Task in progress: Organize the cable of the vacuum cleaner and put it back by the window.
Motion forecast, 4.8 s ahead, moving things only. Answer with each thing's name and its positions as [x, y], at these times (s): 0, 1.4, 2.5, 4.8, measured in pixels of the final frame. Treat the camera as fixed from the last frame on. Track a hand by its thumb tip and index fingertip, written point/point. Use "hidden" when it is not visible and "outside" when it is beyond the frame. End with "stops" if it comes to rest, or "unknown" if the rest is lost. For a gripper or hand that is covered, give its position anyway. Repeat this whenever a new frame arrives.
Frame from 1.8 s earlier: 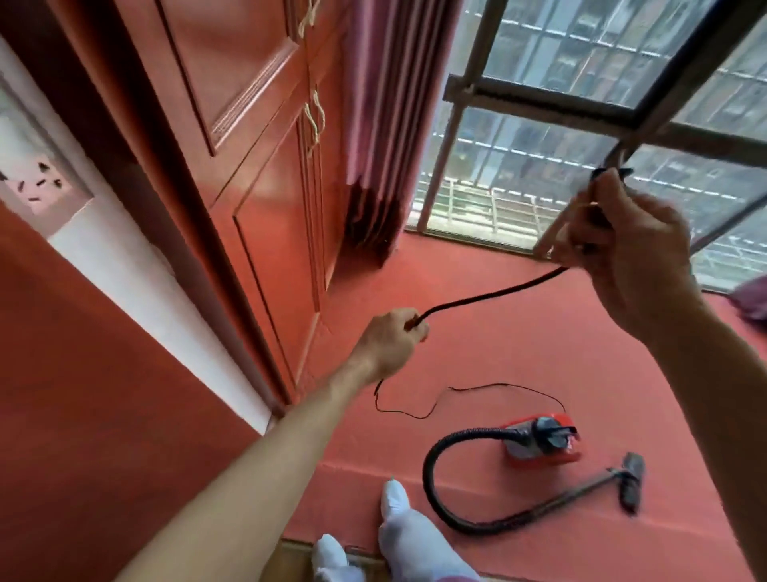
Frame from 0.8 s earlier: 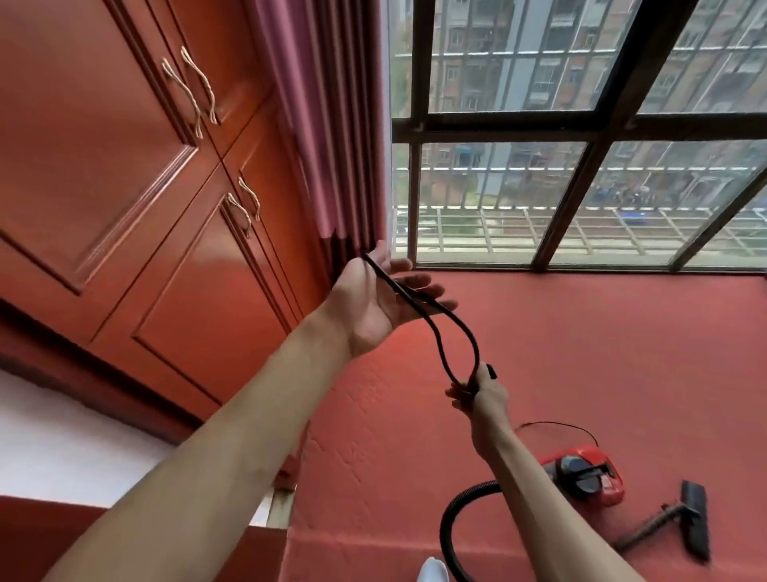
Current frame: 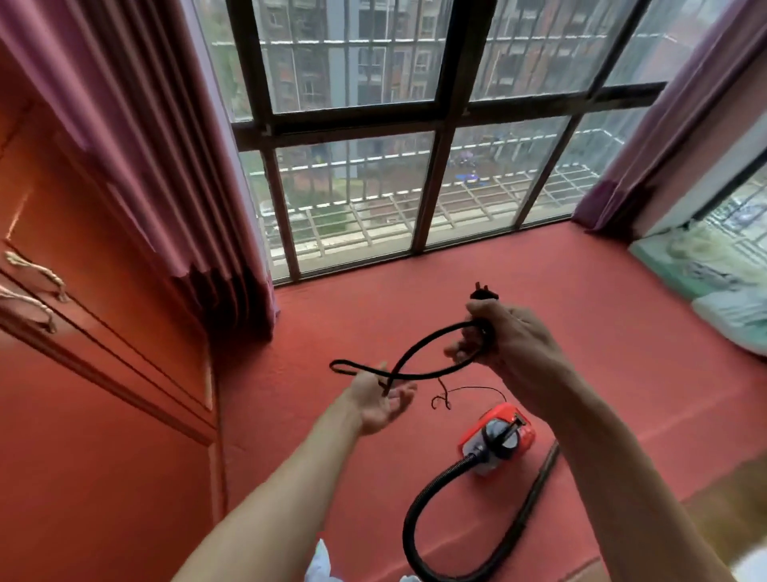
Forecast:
black power cord with plug: [425, 354] [423, 240] [523, 254] [600, 318]
left hand: [390, 364]/[410, 382] [394, 222]/[399, 229] [507, 267]/[515, 291] [601, 306]/[598, 306]
right hand: [466, 306]/[469, 322] [483, 249]/[467, 242] [536, 195]/[537, 223] [611, 341]/[608, 340]

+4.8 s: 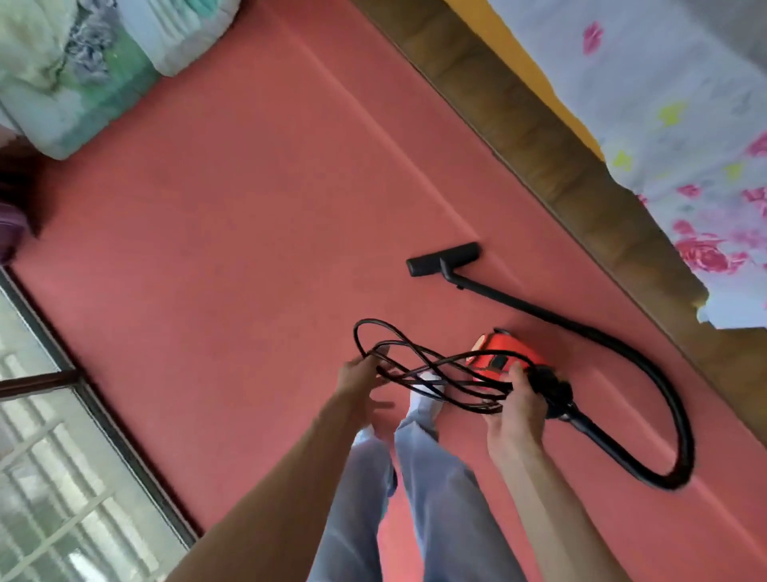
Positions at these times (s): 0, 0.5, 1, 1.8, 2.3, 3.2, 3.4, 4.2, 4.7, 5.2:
black power cord with plug: [437, 370] [471, 394] [495, 411] [474, 382] [502, 389] [502, 398] [484, 376] [443, 314] stops
red canister vacuum cleaner: [518, 372] [518, 372] [518, 372] [518, 372] [518, 372] [505, 375] [474, 349] [433, 325] stops
black vacuum wand with hose and floor nozzle: [557, 320] [557, 320] [557, 320] [557, 320] [557, 320] [557, 320] [557, 320] [557, 320] [487, 327] [483, 312]

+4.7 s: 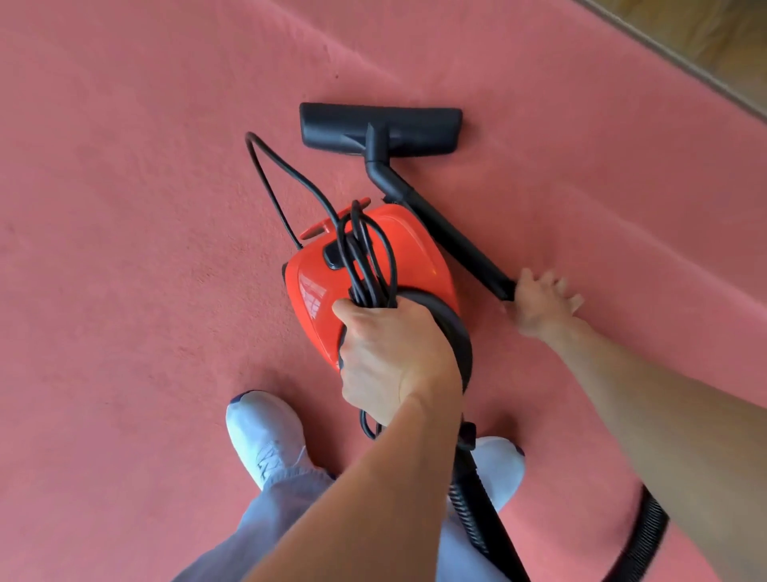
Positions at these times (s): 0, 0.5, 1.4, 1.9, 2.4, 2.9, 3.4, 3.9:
black power cord with plug: [369, 282] [354, 299] hidden hidden hidden hidden hidden hidden
red canister vacuum cleaner: [374, 294] [365, 319] hidden hidden hidden hidden hidden hidden
black vacuum wand with hose and floor nozzle: [485, 270] [473, 248] hidden hidden hidden hidden hidden hidden
left hand: [380, 301]/[368, 313] [390, 325]/[402, 334] unknown
right hand: [509, 308]/[526, 288] [500, 294]/[501, 248] unknown

